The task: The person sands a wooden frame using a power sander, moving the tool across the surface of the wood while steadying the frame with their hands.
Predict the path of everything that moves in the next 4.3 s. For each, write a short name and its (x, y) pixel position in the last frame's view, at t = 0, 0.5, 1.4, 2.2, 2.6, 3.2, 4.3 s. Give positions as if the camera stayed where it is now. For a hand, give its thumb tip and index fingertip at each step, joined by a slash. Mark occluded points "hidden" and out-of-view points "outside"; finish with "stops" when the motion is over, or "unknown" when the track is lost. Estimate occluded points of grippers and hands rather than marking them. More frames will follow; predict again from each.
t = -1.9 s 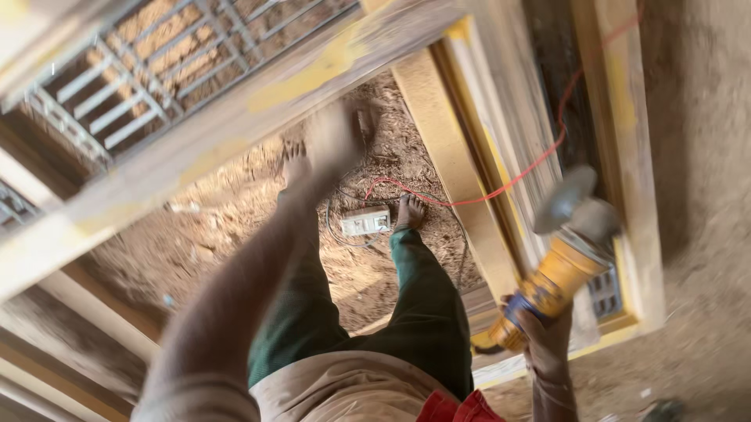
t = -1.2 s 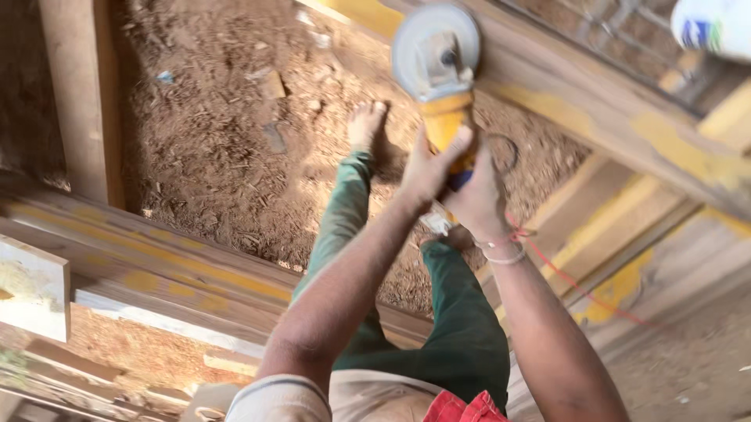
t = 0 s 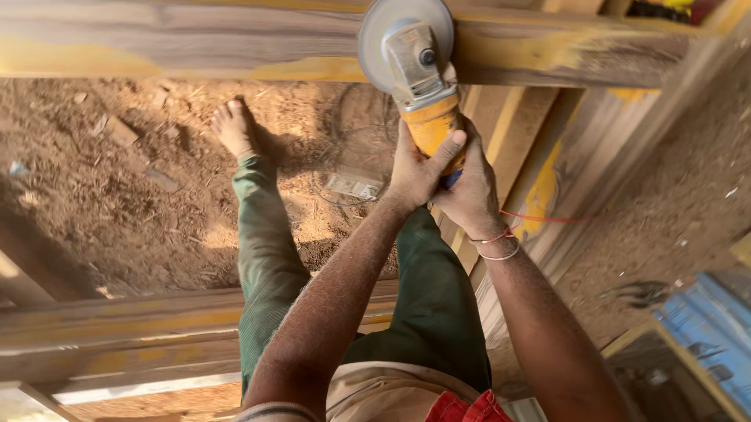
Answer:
yellow angle grinder sander: (429, 115) (621, 121) (464, 116) (117, 131) (320, 141) (604, 137) (465, 123)
left hand: (457, 138)/(430, 109) (654, 151)/(612, 126) (495, 136)/(462, 116) (133, 146)/(139, 119) (340, 159)/(338, 138) (629, 158)/(593, 133) (490, 141)/(454, 119)
right hand: (417, 176)/(457, 112) (587, 176)/(638, 135) (461, 170)/(481, 132) (161, 185)/(165, 123) (336, 197)/(357, 140) (594, 180)/(611, 150) (459, 171)/(484, 129)

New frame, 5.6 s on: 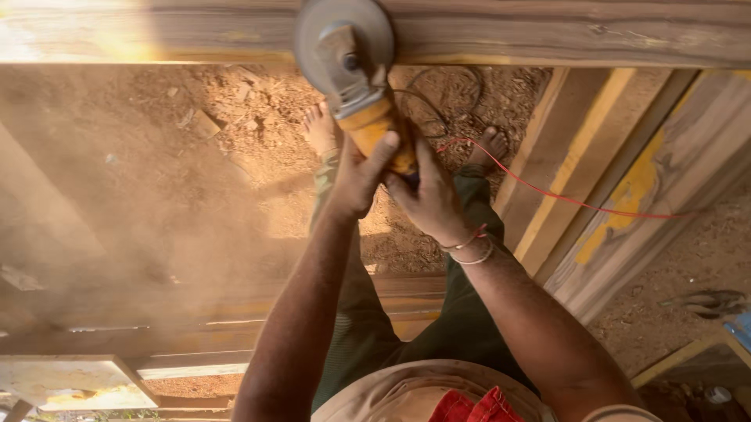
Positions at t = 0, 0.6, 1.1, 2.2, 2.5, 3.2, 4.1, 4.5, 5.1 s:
yellow angle grinder sander: (367, 117) (680, 74) (647, 82) (233, 154) (95, 151) (361, 106) (730, 53) (623, 87) (389, 126)
left hand: (393, 140)/(388, 115) (716, 96)/(655, 69) (679, 105)/(604, 78) (245, 167)/(234, 140) (109, 166)/(117, 135) (380, 124)/(376, 100) outside/(700, 28) (657, 110)/(594, 86) (407, 143)/(384, 121)
right hand: (384, 174)/(412, 115) (659, 126)/(688, 90) (627, 131)/(659, 96) (253, 204)/(268, 146) (138, 206)/(134, 148) (378, 166)/(397, 111) (704, 97)/(716, 70) (598, 139)/(626, 105) (388, 180)/(409, 133)

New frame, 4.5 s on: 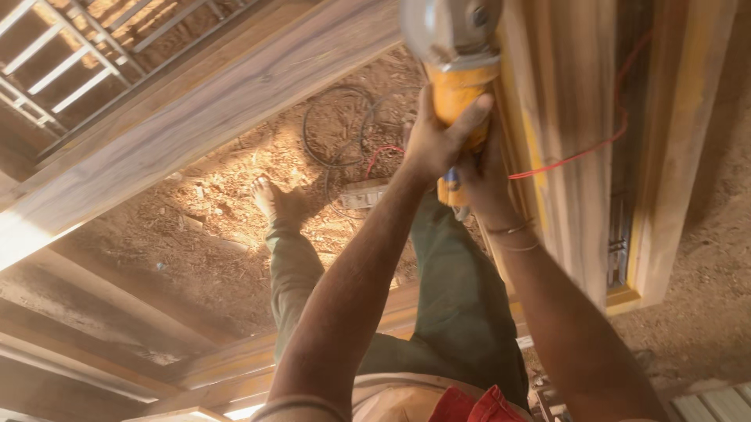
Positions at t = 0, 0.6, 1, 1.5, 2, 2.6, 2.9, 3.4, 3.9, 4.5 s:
yellow angle grinder sander: (461, 84) (253, 179) (143, 221) outside (209, 190) (486, 70) outside (589, 44) (253, 167) (44, 230)
left hand: (485, 105)/(449, 86) (252, 197)/(256, 173) (138, 241)/(154, 212) outside/(6, 243) (197, 215)/(218, 177) (512, 95)/(488, 69) (623, 48)/(548, 8) (262, 128)/(193, 69) (222, 266)/(226, 231) (33, 241)/(68, 216)
right hand: (453, 142)/(477, 100) (271, 224)/(279, 178) (177, 260)/(173, 217) (65, 277)/(65, 234) (241, 231)/(243, 187) (487, 137)/(509, 82) (599, 67)/(623, 18) (566, 115)/(570, 83) (269, 215)/(276, 177) (88, 248)/(65, 217)

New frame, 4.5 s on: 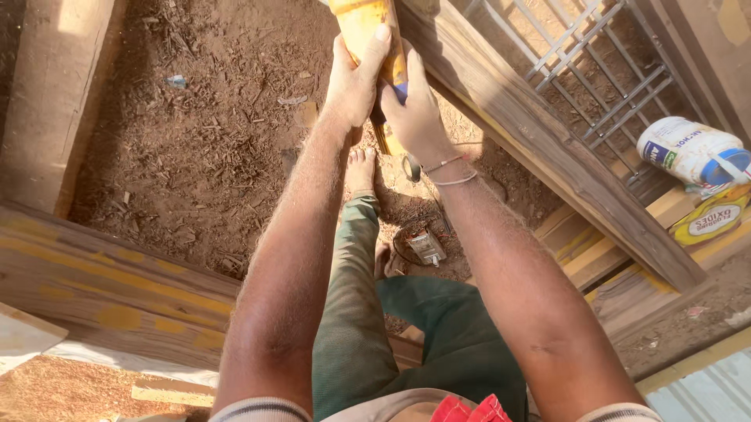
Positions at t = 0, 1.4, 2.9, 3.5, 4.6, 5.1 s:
yellow angle grinder sander: (366, 23) (710, 276) outside (450, 122) (710, 297) (722, 311)
left hand: (384, 34)/(367, 30) (726, 302)/(681, 261) outside (469, 141)/(447, 116) (744, 331)/(691, 283) (618, 237)/(687, 200)
right hand: (387, 90)/(404, 44) (686, 297)/(684, 282) (296, 80)/(340, 52) (440, 174)/(476, 140) (683, 319)/(689, 303) (722, 331)/(710, 312)

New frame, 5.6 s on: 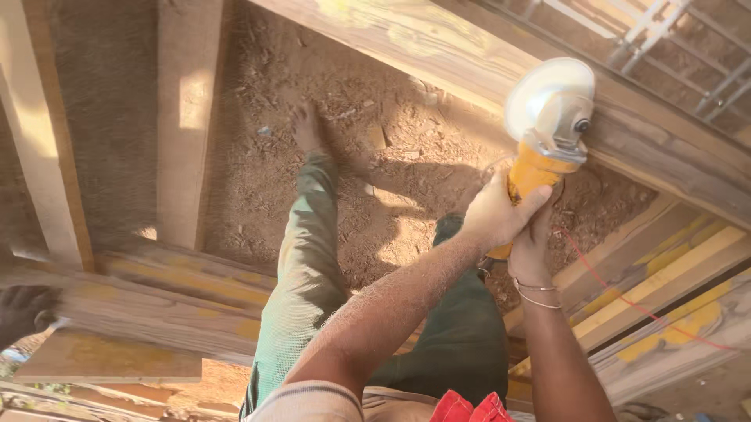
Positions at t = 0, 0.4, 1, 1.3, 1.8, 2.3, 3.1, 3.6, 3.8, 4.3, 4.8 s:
yellow angle grinder sander: (540, 166) (265, 12) (421, 71) (395, 52) (369, 79) (585, 195) (505, 154) (363, 86) (329, 79) (322, 82) (594, 213)
left hand: (551, 193)/(518, 175) (269, 28)/(272, 26) (429, 87)/(411, 60) (404, 59)/(387, 49) (382, 92)/(377, 72) (607, 218)/(579, 186) (516, 172)/(494, 138) (370, 104)/(360, 84) (334, 94)/(329, 75) (328, 101)/(327, 79) (609, 235)/(574, 196)
right hand: (517, 205)/(541, 178) (285, 78)/(296, 32) (411, 118)/(431, 88) (388, 109)/(415, 63) (376, 138)/(407, 86) (558, 237)/(592, 211) (466, 185)/(513, 163) (334, 134)/(382, 102) (304, 135)/(335, 107) (320, 144)/(365, 102) (554, 241)/(579, 223)

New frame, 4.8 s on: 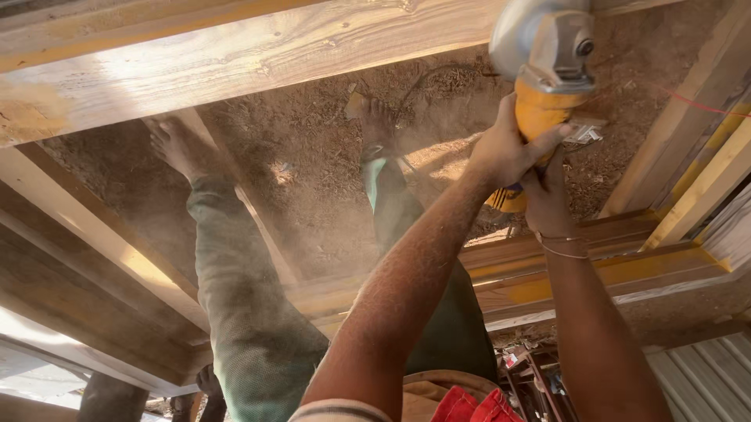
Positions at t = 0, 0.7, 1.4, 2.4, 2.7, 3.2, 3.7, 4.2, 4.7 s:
yellow angle grinder sander: (546, 108) (349, 134) (32, 175) outside outside outside outside outside outside
left hand: (565, 132)/(521, 96) (354, 153)/(327, 113) (17, 199)/(29, 168) outside outside outside outside outside outside
right hand: (516, 160)/(538, 123) (342, 198)/(362, 155) (107, 225)/(79, 172) (20, 236)/outside outside outside outside outside outside

